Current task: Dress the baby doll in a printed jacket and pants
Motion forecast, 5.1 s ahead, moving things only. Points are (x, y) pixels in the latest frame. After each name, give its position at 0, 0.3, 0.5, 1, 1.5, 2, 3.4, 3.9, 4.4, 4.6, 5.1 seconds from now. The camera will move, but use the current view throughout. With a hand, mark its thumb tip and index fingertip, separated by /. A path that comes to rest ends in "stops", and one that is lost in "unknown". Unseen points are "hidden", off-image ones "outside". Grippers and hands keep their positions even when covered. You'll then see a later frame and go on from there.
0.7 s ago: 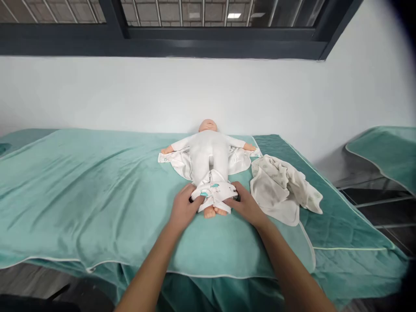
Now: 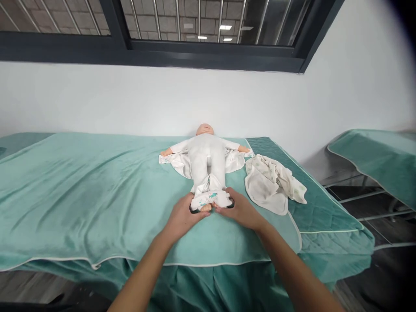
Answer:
baby doll: (208, 152) (208, 152) (208, 152) (208, 152) (208, 152) (208, 152) (205, 156) (199, 147) (142, 138) (131, 149) (123, 149)
white pants with teal print: (211, 198) (207, 214) (207, 221) (204, 197) (226, 221) (207, 212) (181, 202) (177, 207) stops
left hand: (208, 211)/(199, 205) (195, 231)/(195, 226) (186, 233)/(177, 229) (192, 178)/(169, 175) (221, 197)/(208, 169) (168, 157)/(146, 166) (190, 158)/(189, 160) (197, 144)/(202, 151) (141, 135)/(147, 144) (123, 144)/(127, 153) (120, 154)/(118, 148)
right hand: (216, 210)/(219, 199) (221, 224)/(220, 215) (227, 223)/(233, 220) (239, 177)/(252, 178) unknown

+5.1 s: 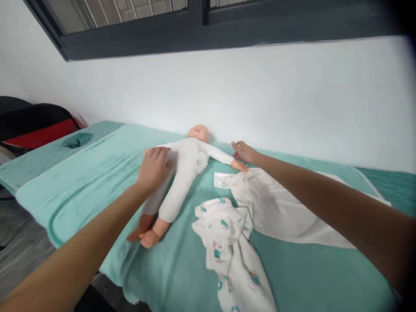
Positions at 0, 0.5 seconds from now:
baby doll: (182, 162) (196, 168)
white pants with teal print: (231, 247) (244, 240)
white jacket with teal print: (286, 211) (387, 250)
left hand: (176, 163)/(174, 155) (264, 223)/(263, 215)
right hand: (232, 143)/(234, 147) (294, 182)/(288, 181)

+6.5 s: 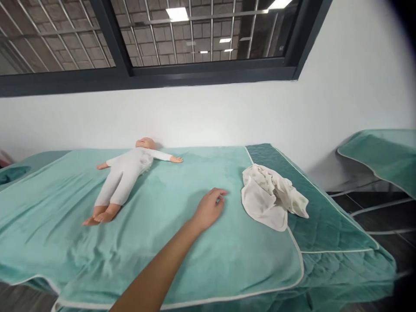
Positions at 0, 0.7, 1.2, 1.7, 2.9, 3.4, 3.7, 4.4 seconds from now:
cream jacket with printed sleeves: (263, 198) (263, 194) (240, 196) (215, 217) (191, 205) (198, 205) (205, 197) (203, 195)
cream pants with faint print: (294, 198) (284, 186) (259, 194) (251, 197) (301, 203) stops
left hand: (223, 200)/(229, 196) (245, 179)/(244, 179) (237, 184)/(237, 180) (206, 186)/(212, 187) (163, 166)/(176, 158) (161, 179)/(158, 183) (170, 172)/(165, 167) (190, 184)/(185, 176)

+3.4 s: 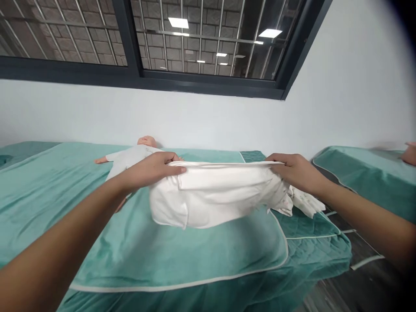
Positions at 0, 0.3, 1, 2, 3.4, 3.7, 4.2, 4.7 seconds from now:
cream jacket with printed sleeves: (211, 192) (210, 191) (204, 192) (204, 184) (196, 185) (201, 185) stops
left hand: (186, 168)/(178, 172) (181, 167)/(174, 163) (192, 181)/(187, 174) (194, 173)/(189, 168) (152, 181)/(149, 182) (153, 175)/(152, 178) (151, 170)/(149, 172) (173, 194)/(174, 195)
right hand: (274, 167)/(264, 169) (249, 162)/(242, 159) (211, 178)/(218, 170) (211, 172)/(218, 166) (228, 185)/(224, 189) (238, 177)/(242, 174) (250, 178)/(244, 172) (223, 189)/(222, 187)

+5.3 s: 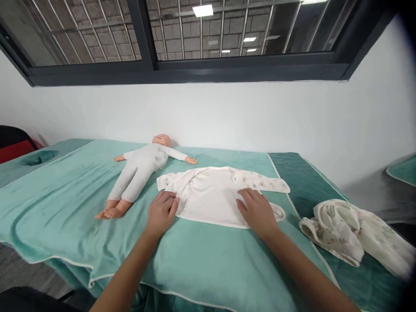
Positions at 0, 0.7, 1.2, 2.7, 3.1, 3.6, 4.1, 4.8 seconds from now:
cream jacket with printed sleeves: (216, 196) (215, 198) (217, 197) (213, 197) (214, 196) (215, 196) (216, 198) (200, 202)
left hand: (178, 199)/(178, 206) (166, 190)/(165, 205) (167, 190)/(166, 205) (169, 190)/(167, 205) (165, 192)/(165, 202) (164, 192)/(166, 200) (164, 192)/(166, 199) (123, 176)/(121, 171)
right hand: (240, 199)/(238, 197) (250, 185)/(248, 185) (254, 177)/(250, 178) (252, 190)/(251, 179) (257, 213)/(260, 201) (266, 210)/(264, 203) (268, 210)/(265, 206) (199, 172)/(200, 166)

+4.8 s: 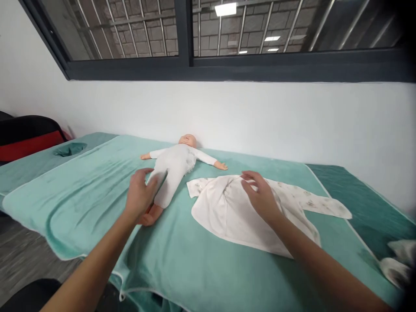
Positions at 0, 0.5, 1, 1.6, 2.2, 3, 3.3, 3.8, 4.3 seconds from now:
baby doll: (172, 165) (175, 162) (244, 176) (269, 196) (265, 198) (276, 202) stops
cream jacket with printed sleeves: (240, 212) (240, 212) (240, 212) (240, 212) (217, 205) (229, 210) (229, 211) (230, 212) (229, 209)
left hand: (158, 176)/(154, 170) (166, 161)/(171, 170) (239, 177)/(239, 179) (256, 191)/(254, 194) (242, 191)/(240, 194) (217, 180)/(216, 181) (214, 180)/(213, 179) (227, 182)/(226, 183) (220, 181)/(219, 183)

